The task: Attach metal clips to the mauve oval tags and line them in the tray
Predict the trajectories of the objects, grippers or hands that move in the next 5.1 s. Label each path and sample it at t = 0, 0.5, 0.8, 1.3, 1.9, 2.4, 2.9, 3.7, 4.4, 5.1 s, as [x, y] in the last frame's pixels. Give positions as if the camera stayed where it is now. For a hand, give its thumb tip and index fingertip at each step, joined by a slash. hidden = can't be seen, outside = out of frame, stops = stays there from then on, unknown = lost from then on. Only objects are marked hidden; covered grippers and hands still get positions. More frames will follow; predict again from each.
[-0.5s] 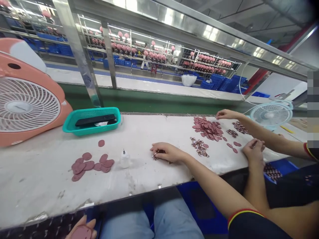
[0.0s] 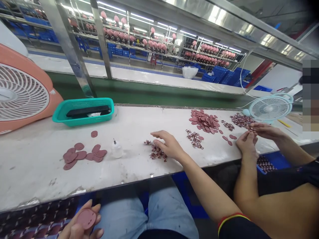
mauve oval tag: hidden [101, 209] [115, 208] [113, 222] [115, 220] [115, 220] [114, 223] [110, 225] [104, 229] [90, 228]
small metal clip: hidden hidden [148, 175] [118, 209] [118, 215] [116, 219] [115, 223] [108, 226] [101, 231] [91, 229]
right hand: [155, 140]/[150, 136] [153, 157]/[151, 158] [150, 174]/[144, 171] [122, 218]/[117, 209] [124, 218]/[117, 216] [123, 220]/[117, 220] [121, 222]/[114, 227] [116, 225]/[109, 231] [110, 230]/[102, 236] [95, 230]/[85, 231]

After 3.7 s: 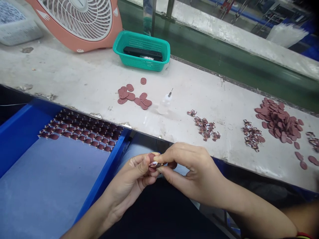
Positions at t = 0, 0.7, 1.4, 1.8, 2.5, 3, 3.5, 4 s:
mauve oval tag: [152, 162] [147, 162] [139, 155] [123, 138] [54, 145] [57, 143] [59, 141] [59, 141]
small metal clip: [157, 164] [150, 164] [141, 157] [112, 146] [45, 150] [49, 147] [53, 139] [53, 139]
left hand: [156, 160]/[156, 160] [149, 160]/[151, 162] [130, 150]/[146, 151] [118, 145]/[120, 146] [53, 144]/[52, 145] [58, 141]/[54, 141] [44, 136]/[36, 136] [122, 94]/[122, 92]
right hand: [162, 167]/[156, 168] [155, 167]/[150, 168] [143, 159]/[137, 156] [123, 149]/[115, 144] [147, 142]/[141, 140] [150, 139]/[144, 135] [164, 125]/[170, 119] [155, 108]/[162, 104]

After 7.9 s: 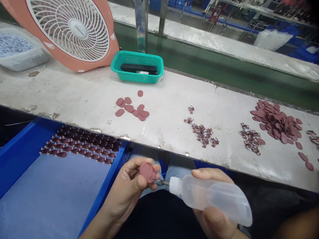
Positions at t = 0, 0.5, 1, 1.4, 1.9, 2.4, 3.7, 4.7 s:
clear plastic glue bottle: hidden [206, 191] [206, 185] [206, 182] [166, 123] [167, 125] stops
mauve oval tag: [148, 172] [147, 173] [148, 172] [148, 170] hidden hidden [164, 175] [161, 175]
small metal clip: hidden hidden hidden hidden hidden hidden [173, 174] [167, 181]

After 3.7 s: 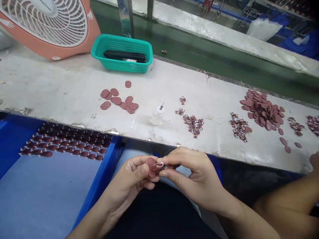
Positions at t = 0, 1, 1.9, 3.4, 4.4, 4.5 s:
mauve oval tag: [152, 167] [149, 168] [143, 171] [132, 159] [53, 159] [52, 160]
small metal clip: [160, 166] [153, 173] [143, 177] [133, 161] [38, 165] [38, 167]
left hand: [151, 164]/[156, 167] [148, 168]/[151, 171] [142, 170]/[148, 169] [121, 155]/[137, 157] [49, 159]/[49, 162] [49, 160]/[47, 162]
right hand: [161, 171]/[156, 165] [158, 176]/[150, 175] [148, 179]/[141, 180] [137, 164]/[130, 159] [115, 171]/[108, 170] [121, 167]/[114, 168]

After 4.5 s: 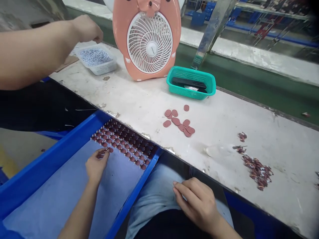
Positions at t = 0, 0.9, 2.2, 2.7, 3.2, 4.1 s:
clear plastic glue bottle: [219, 151] [219, 151] [200, 200] [242, 196] outside outside
mauve oval tag: [167, 123] [167, 123] hidden [202, 190] [213, 198] [212, 201]
small metal clip: [103, 153] [109, 145] stops
left hand: [110, 149]/[107, 150] [148, 132]/[145, 122] unknown
right hand: [178, 189]/[174, 187] [214, 155]/[239, 143] [201, 223]/[200, 197] [243, 205]/[245, 185] outside/[295, 238] outside

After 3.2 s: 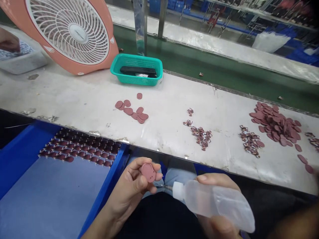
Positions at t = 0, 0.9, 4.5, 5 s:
clear plastic glue bottle: [214, 202] [206, 199] [158, 124] [158, 124]
right hand: [216, 225]/[198, 179] [208, 212]/[195, 179] [209, 129]/[204, 129] [222, 142]/[214, 137]

